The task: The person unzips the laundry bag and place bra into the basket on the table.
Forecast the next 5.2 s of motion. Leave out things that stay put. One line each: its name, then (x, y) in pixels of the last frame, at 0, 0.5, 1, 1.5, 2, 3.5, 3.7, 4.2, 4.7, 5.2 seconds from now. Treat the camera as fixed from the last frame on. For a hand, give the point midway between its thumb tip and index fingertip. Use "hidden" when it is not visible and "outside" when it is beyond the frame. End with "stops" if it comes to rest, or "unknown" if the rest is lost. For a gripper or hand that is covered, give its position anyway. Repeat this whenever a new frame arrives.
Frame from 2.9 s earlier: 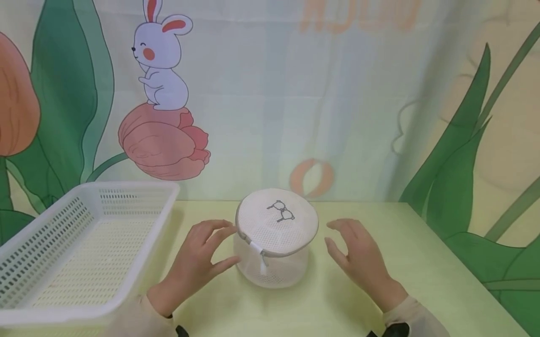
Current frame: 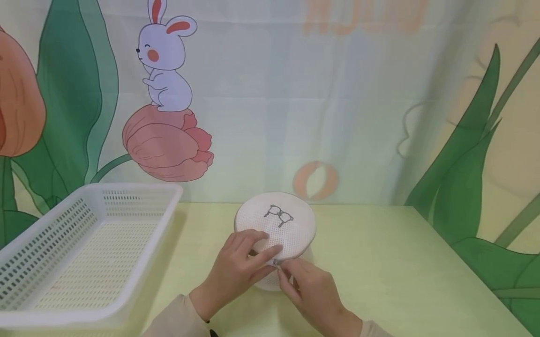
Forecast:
round white mesh laundry bag: (278, 238) (279, 240) (278, 241) (277, 244) (276, 245) (275, 249) stops
left hand: (277, 251) (278, 250) (274, 255) (273, 257) (276, 259) (268, 255) (267, 255) (264, 252) (262, 250) (260, 249)
right hand: (281, 266) (281, 268) (281, 268) (282, 270) (285, 269) (291, 266) (292, 265) (294, 264) stops

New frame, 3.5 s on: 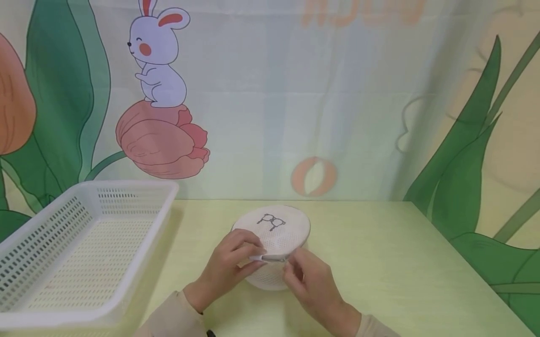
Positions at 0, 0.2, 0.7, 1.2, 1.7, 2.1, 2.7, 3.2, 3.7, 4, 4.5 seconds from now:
left hand: (265, 251) (264, 251) (262, 249) (259, 247) (257, 245) (255, 243) (251, 240) (247, 235) (245, 233) (249, 235) (260, 239)
right hand: (289, 262) (289, 261) (291, 260) (292, 259) (294, 256) (295, 254) (298, 251) (299, 250) (300, 250) (298, 251) (295, 252)

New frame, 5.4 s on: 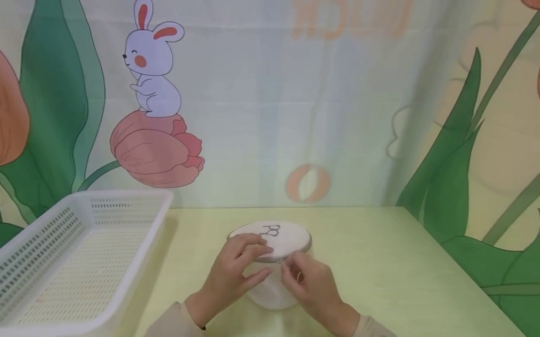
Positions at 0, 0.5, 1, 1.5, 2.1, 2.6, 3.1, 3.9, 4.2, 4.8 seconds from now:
left hand: (272, 251) (275, 251) (271, 253) (271, 254) (269, 255) (267, 254) (265, 253) (260, 252) stops

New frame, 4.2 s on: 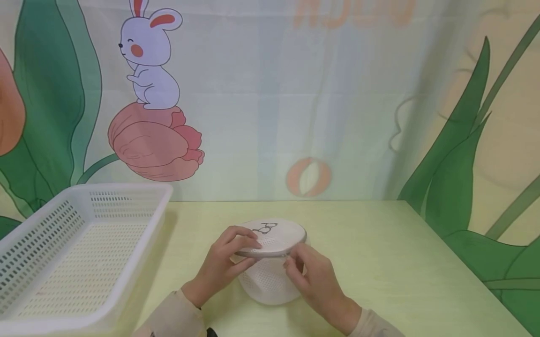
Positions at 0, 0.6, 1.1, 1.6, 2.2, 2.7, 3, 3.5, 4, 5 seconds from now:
left hand: (259, 246) (257, 245) (254, 243) (252, 241) (248, 239) (245, 237) (245, 236) (255, 238) (265, 240) (279, 249)
right hand: (288, 256) (291, 254) (295, 251) (297, 249) (300, 246) (302, 244) (302, 244) (300, 246) (295, 248) (283, 256)

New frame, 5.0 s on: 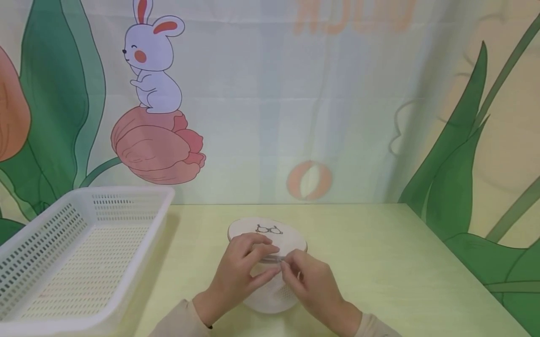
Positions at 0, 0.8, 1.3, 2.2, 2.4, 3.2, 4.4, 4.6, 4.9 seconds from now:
left hand: (279, 252) (275, 255) (275, 256) (270, 253) (270, 253) (267, 250) (265, 248) unknown

